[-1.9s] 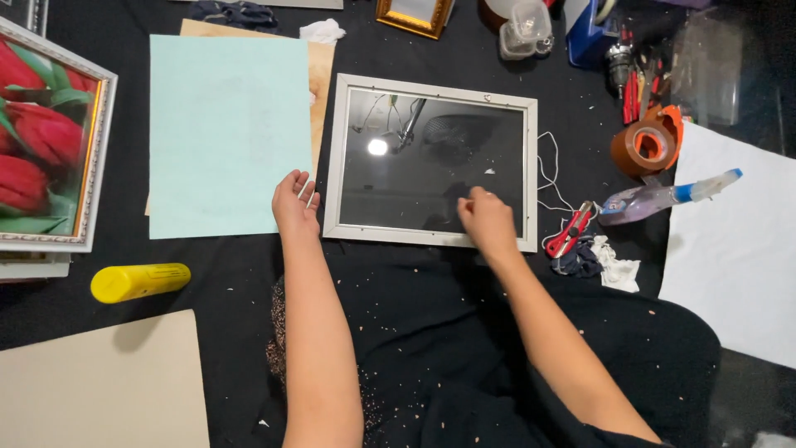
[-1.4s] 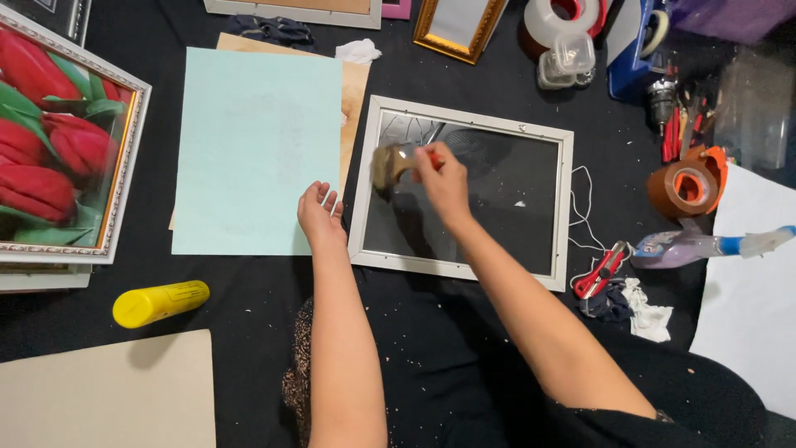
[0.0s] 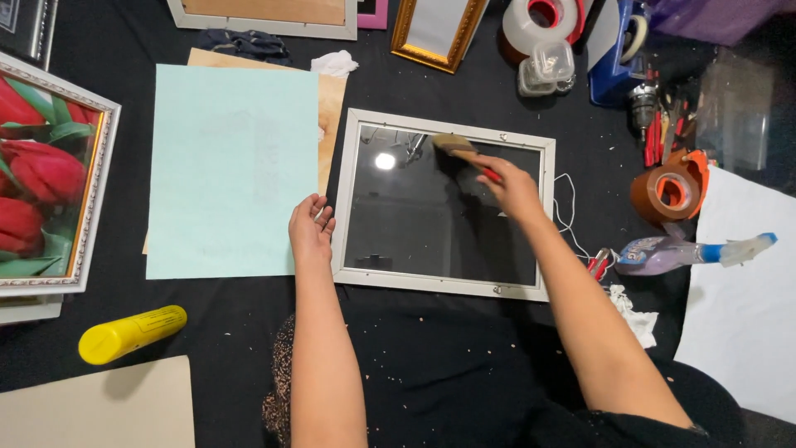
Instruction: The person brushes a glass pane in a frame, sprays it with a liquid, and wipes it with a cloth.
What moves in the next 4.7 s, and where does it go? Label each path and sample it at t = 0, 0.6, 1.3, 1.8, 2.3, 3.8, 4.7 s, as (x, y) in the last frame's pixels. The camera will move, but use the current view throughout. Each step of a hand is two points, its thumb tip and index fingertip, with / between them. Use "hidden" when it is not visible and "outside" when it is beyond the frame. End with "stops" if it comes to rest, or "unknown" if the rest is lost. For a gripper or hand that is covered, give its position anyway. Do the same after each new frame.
paint brush with red-tipped wooden handle: (466, 154) (387, 171) (488, 216) (506, 236) (379, 239) (551, 227) (551, 227)
spray bottle with blue and white nozzle: (682, 254) (682, 254) (682, 254) (682, 254) (682, 254) (653, 241) (474, 297)
left hand: (311, 199)/(316, 197) (314, 212)/(317, 209) (335, 215)/(340, 212) (336, 214)/(340, 211) (331, 217)/(335, 213) (319, 209)/(321, 206) (295, 227)/(297, 224)
right hand: (475, 176)/(472, 158) (407, 161)/(406, 159) (509, 204)/(511, 206) (534, 229)/(532, 230) (389, 231)/(388, 226) (637, 229)/(667, 255) (447, 241)/(466, 241)

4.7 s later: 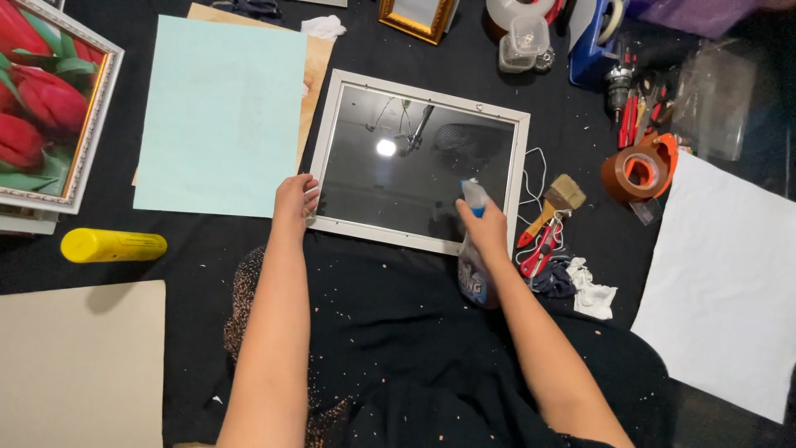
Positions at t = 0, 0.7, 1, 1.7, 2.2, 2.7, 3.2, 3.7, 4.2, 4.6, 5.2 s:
spray bottle with blue and white nozzle: (476, 249) (481, 242) (505, 229) (620, 127) (628, 129) stops
small dark blue cloth: (553, 279) (553, 279) (553, 279) (553, 279) (553, 279) (589, 237) (476, 205) (407, 217) (435, 222) (439, 219) (445, 210)
left hand: (309, 177)/(311, 176) (325, 180)/(328, 180) (328, 178)/(330, 178) (328, 177)/(330, 179) (331, 177)/(334, 177) (332, 180)/(335, 179) (390, 200)/(384, 179) (412, 212)/(412, 201) (439, 226)/(438, 216) (436, 217)/(437, 214) (431, 204)/(428, 197)
right hand: (455, 200)/(474, 205) (457, 199)/(474, 202) (508, 179)/(525, 181) (631, 117)/(666, 116) (550, 262)/(567, 274) (622, 204)/(623, 215) (526, 181)/(519, 189) (465, 212)/(473, 209) (432, 227)/(436, 196) (435, 218)/(429, 193) (442, 209)/(439, 192)

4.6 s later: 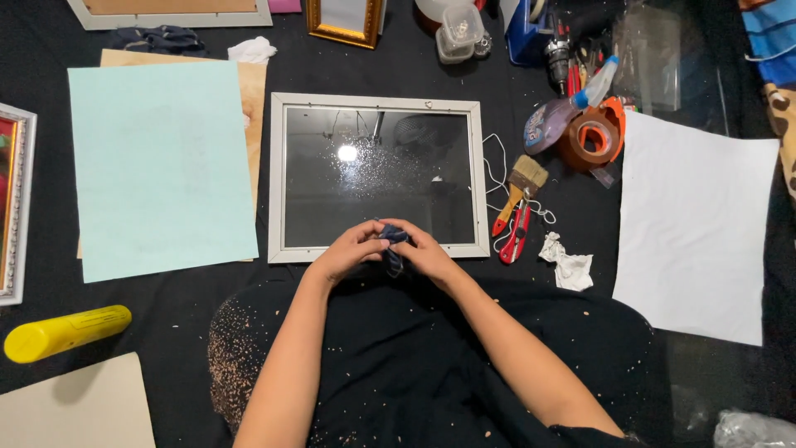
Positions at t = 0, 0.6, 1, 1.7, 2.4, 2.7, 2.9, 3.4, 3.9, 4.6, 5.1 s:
small dark blue cloth: (392, 246) (397, 234) (415, 221) (460, 204) (344, 228) (332, 223) (411, 208) (415, 207) (317, 219) (397, 186) (340, 183)
left hand: (391, 243)/(392, 237) (383, 229)/(379, 221) (361, 213)/(357, 210) (257, 201)/(258, 200) (281, 194)/(284, 193) (270, 205)/(272, 204) (274, 202)/(277, 201) (290, 201)/(294, 200) (285, 215)/(289, 214) (294, 202)/(299, 201) (290, 209)/(291, 209)
right hand: (390, 244)/(379, 218) (396, 231)/(390, 213) (417, 216)/(418, 205) (443, 218)/(458, 200) (353, 228)/(341, 215) (342, 229)/(340, 221) (420, 210)/(419, 202) (417, 218)/(421, 203) (330, 229)/(316, 213) (397, 200)/(401, 183) (346, 199)/(340, 178)

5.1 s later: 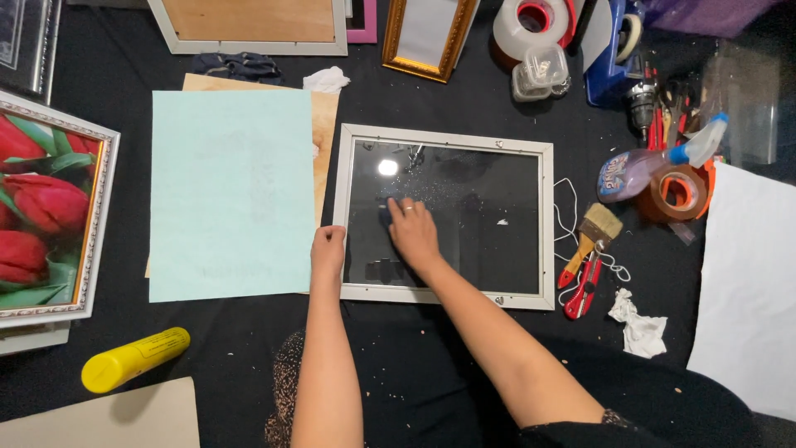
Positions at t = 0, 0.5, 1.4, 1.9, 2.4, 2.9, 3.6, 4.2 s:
small dark blue cloth: (393, 208) (511, 201) (511, 173) (362, 153) (506, 167) (421, 163) (508, 231) (486, 262)
left hand: (341, 230)/(341, 229) (350, 231)/(340, 228) (361, 230)/(341, 223) (363, 237)/(342, 226) (359, 239)/(342, 227) (365, 239)/(344, 226) (360, 242)/(335, 225) (355, 257)/(338, 245)
right hand: (395, 223)/(391, 202) (511, 209)/(515, 193) (508, 178)/(521, 163) (369, 162)/(361, 145) (507, 174)/(510, 156) (421, 176)/(426, 153) (516, 245)/(515, 223) (493, 280)/(489, 257)

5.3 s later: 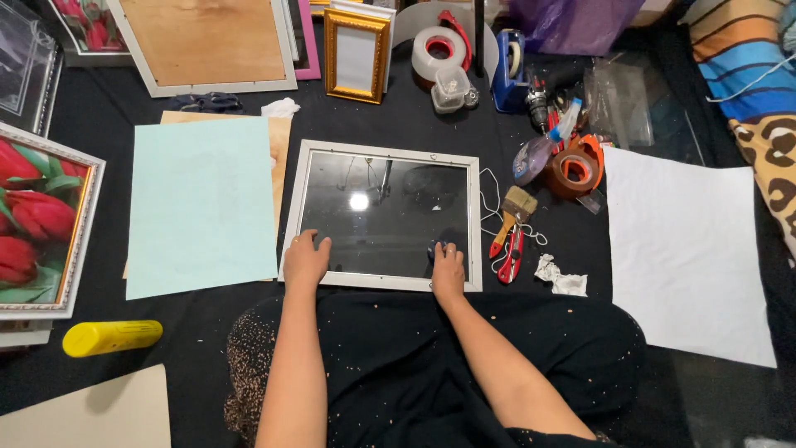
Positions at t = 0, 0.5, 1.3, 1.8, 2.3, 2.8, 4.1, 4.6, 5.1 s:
small dark blue cloth: (437, 251) (444, 251) (445, 245) (442, 245) (446, 248) (444, 241) (320, 263) (439, 258) (447, 259)
left hand: (327, 241)/(315, 237) (321, 249)/(310, 250) (318, 269)/(292, 260) (317, 249)/(295, 247) (270, 247)/(274, 246) (297, 239)/(295, 248) (299, 227)/(305, 239) (298, 234)/(301, 247) (302, 239)/(297, 256)
right hand: (442, 265)/(438, 246) (446, 274)/(445, 244) (454, 261)/(449, 240) (450, 259)/(446, 241) (457, 258)/(451, 238) (448, 250)/(449, 232) (328, 267)/(330, 269) (445, 259)/(440, 256) (451, 264)/(449, 258)

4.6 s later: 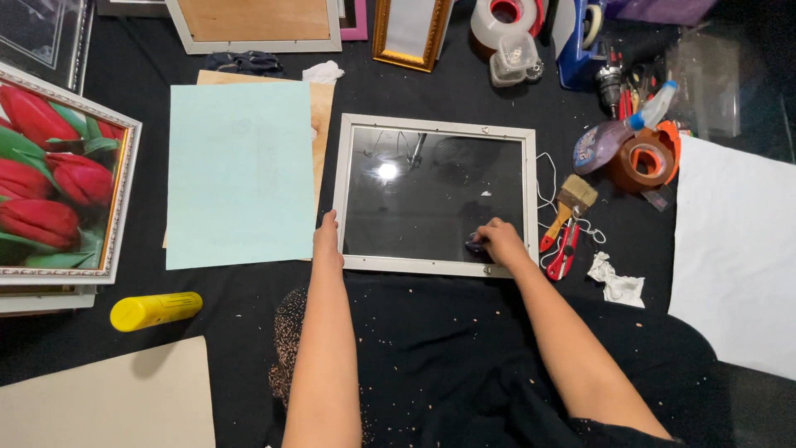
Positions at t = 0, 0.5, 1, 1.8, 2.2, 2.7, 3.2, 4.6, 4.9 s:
small dark blue cloth: (476, 243) (484, 244) (354, 241) (501, 242) (424, 239) (393, 219) (486, 209) (373, 226) hidden
left hand: (333, 210)/(333, 222) (337, 215)/(329, 230) (339, 214)/(331, 228) (339, 220)/(327, 232) (349, 229)/(339, 236) (342, 232)/(332, 232) (353, 230)/(331, 230) (352, 224)/(337, 224) (349, 214)/(345, 218)
right hand: (483, 243)/(477, 240) (488, 249)/(487, 242) (365, 253)/(352, 245) (507, 249)/(508, 242) (428, 249)/(427, 235) (401, 229)/(391, 218) (488, 218)/(491, 204) (374, 237)/(367, 225) (373, 270)/(373, 267)

